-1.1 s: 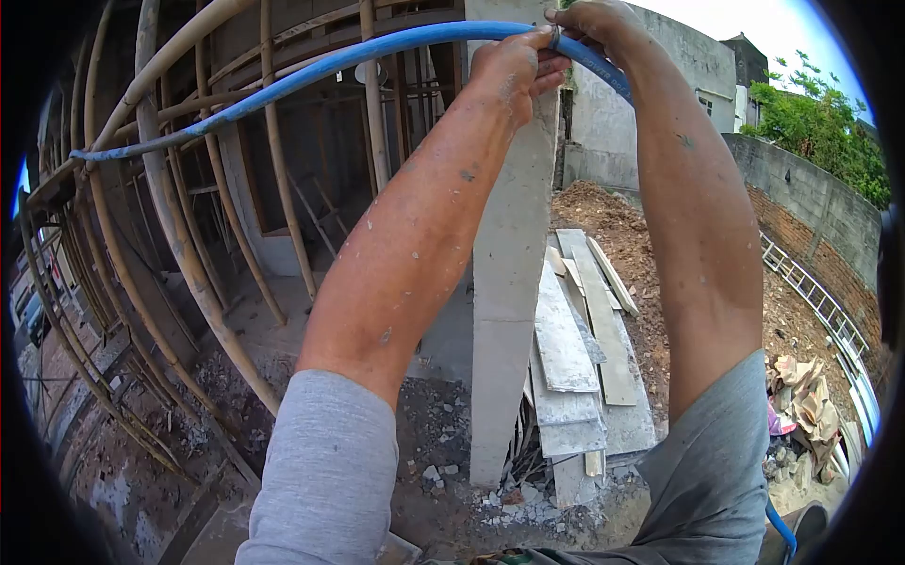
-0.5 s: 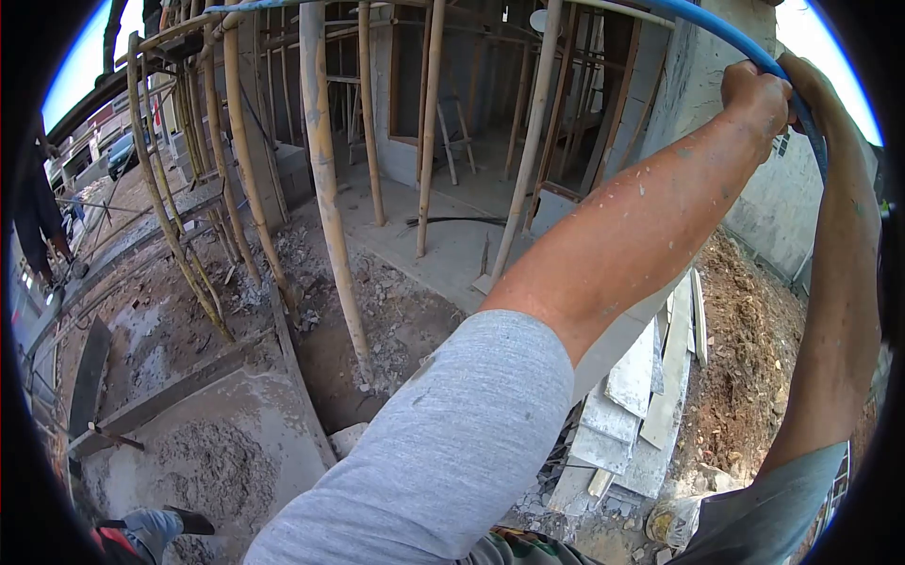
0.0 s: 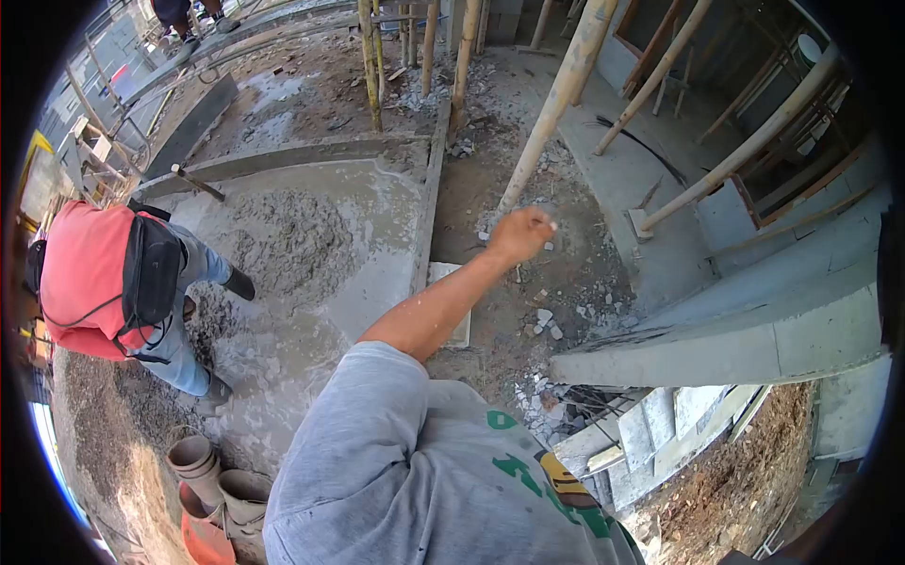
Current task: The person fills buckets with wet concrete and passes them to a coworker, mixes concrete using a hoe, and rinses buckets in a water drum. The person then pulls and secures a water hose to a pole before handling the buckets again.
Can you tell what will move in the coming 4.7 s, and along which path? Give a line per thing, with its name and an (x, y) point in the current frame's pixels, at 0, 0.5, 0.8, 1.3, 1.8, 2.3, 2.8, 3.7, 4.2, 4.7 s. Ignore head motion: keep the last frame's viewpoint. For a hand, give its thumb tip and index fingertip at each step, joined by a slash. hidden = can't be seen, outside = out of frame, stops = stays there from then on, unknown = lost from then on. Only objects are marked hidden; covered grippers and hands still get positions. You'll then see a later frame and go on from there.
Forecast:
cement-coated bucket with wire handle: (195, 466) (195, 466) (195, 466) (195, 466) (195, 466) (195, 466) (194, 472) (202, 486) (254, 481) (320, 395)
left hand: (495, 226)/(492, 230) (272, 400)/(275, 404) (222, 436)/(227, 439) (289, 485)/(295, 486) (245, 443)/(253, 447) (259, 488)/(268, 499) (182, 459)/(185, 481) (190, 516)/(186, 520) (243, 507)/(243, 512) (272, 416)/(263, 413)

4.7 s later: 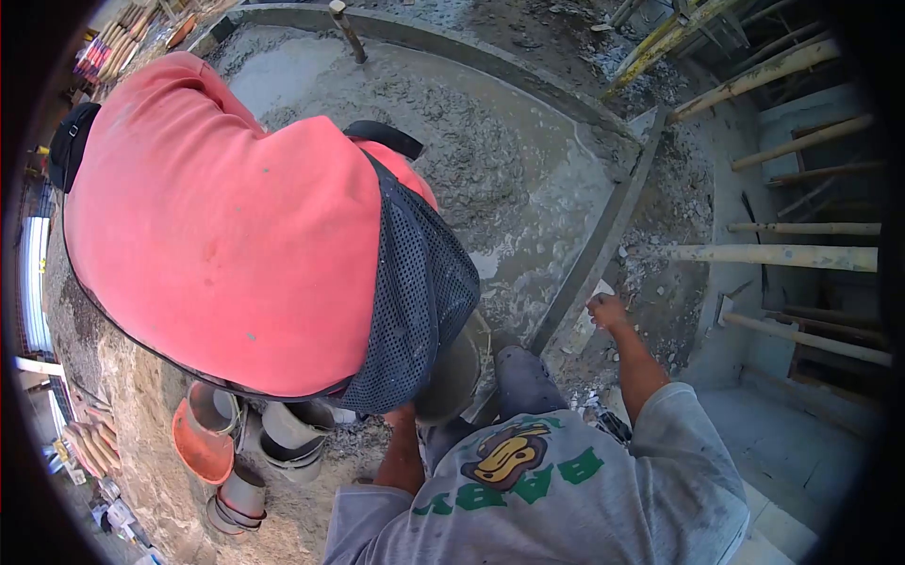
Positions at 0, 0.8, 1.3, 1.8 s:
cement-coated bucket with wire handle: (447, 376) (585, 241) (603, 232) (576, 197)
left hand: (400, 399)/(382, 386) (545, 257)/(534, 228) (565, 239)/(557, 220) (547, 223)/(532, 212)
right hand: (586, 304)/(590, 308) (628, 264)/(623, 256) (654, 251)/(649, 243) (609, 210)/(612, 207)

